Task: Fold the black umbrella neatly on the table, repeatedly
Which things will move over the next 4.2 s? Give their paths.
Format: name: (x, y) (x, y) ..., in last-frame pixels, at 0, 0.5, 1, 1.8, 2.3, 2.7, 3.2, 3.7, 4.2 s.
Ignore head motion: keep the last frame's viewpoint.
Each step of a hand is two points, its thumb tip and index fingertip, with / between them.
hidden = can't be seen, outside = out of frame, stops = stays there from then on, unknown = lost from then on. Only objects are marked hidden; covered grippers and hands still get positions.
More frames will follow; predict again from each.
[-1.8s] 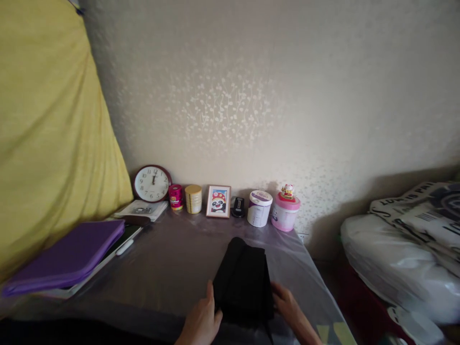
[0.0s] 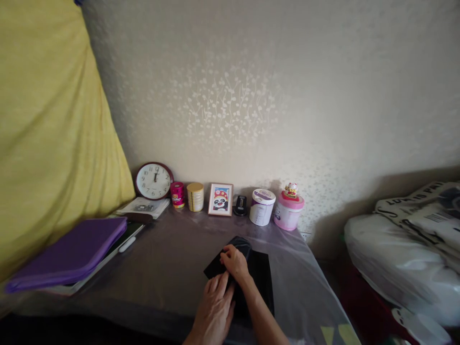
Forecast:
left hand: (229, 300)/(236, 282) (224, 301)/(229, 280) (215, 313)/(230, 280) (213, 317)/(229, 278) (213, 318)/(223, 277) (214, 319)/(222, 277) (216, 309)/(218, 276) (214, 312)/(226, 278) (214, 312)/(219, 281)
right hand: (225, 254)/(222, 250) (222, 266)/(214, 265) (233, 246)/(228, 246) (267, 249)/(264, 244) (264, 280)/(264, 275) (242, 252)/(241, 248) (223, 250)/(226, 244) (218, 254)/(217, 248) (225, 271)/(218, 266)

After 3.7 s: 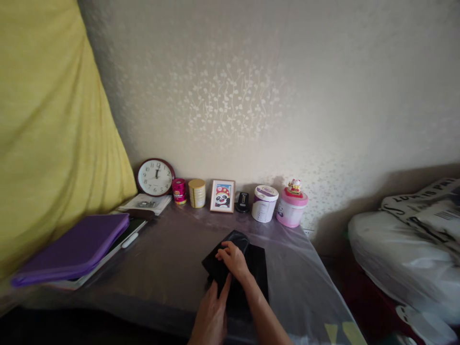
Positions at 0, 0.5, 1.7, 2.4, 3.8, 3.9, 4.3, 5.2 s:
left hand: (217, 308)/(228, 275) (216, 307)/(221, 277) (218, 303)/(219, 277) (217, 304)/(220, 276) (220, 305)/(229, 273) (219, 307)/(228, 275) (213, 311)/(225, 275) (213, 311)/(222, 270)
right hand: (220, 251)/(219, 245) (228, 268)/(220, 263) (267, 249)/(265, 247) (256, 264)/(257, 261) (224, 256)/(219, 253) (223, 259)/(217, 258) (226, 255)/(219, 256) (248, 253)/(243, 246)

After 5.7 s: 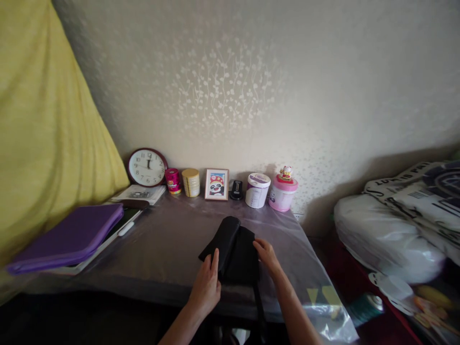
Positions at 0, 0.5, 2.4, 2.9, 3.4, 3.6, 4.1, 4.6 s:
left hand: (212, 281)/(217, 249) (213, 280)/(216, 249) (214, 272)/(215, 236) (209, 274)/(205, 244) (213, 285)/(213, 251) (213, 285)/(213, 251) (213, 285)/(212, 252) (212, 286)/(213, 261)

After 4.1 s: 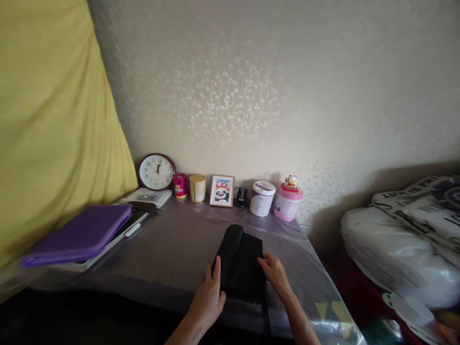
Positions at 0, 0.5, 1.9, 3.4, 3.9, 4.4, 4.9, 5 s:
black folding umbrella: (239, 264) (237, 262) (234, 261) (235, 259) (231, 257) stops
left hand: (217, 292)/(217, 257) (216, 294)/(218, 268) (215, 296)/(226, 261) (213, 294)/(224, 259) (213, 295)/(218, 265) stops
right hand: (258, 257)/(259, 259) (227, 233)/(228, 232) (227, 234)/(222, 235) (247, 247)/(247, 244) (222, 237)/(224, 232) (218, 239)/(217, 241) (217, 252)/(210, 252) (221, 253)/(215, 252)

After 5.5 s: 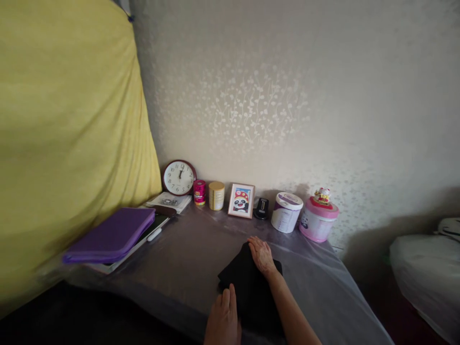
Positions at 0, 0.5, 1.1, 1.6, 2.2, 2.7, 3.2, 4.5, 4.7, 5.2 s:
right hand: (251, 244)/(247, 240) (250, 252)/(245, 248) (285, 277)/(282, 277) (278, 285)/(274, 283) (249, 257)/(250, 252) (240, 259)/(241, 252) (238, 266)/(232, 263) (256, 247)/(252, 242) (246, 261)/(240, 256) (285, 271)/(283, 269)

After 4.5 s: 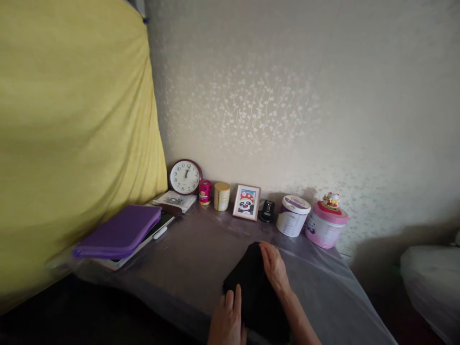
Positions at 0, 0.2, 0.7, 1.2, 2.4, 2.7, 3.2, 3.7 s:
left hand: (237, 329)/(238, 286) (236, 330)/(238, 286) (236, 328)/(238, 286) (236, 327)/(237, 287) (236, 329)/(237, 288) (236, 329)/(237, 288) (234, 323)/(236, 288) (235, 319)/(235, 288)
right hand: (263, 251)/(258, 246) (252, 265)/(245, 260) (292, 277)/(289, 275) (287, 288)/(283, 285) (279, 291)/(277, 287) (284, 301)/(279, 295) (300, 298)/(293, 291) (290, 287)/(284, 278)

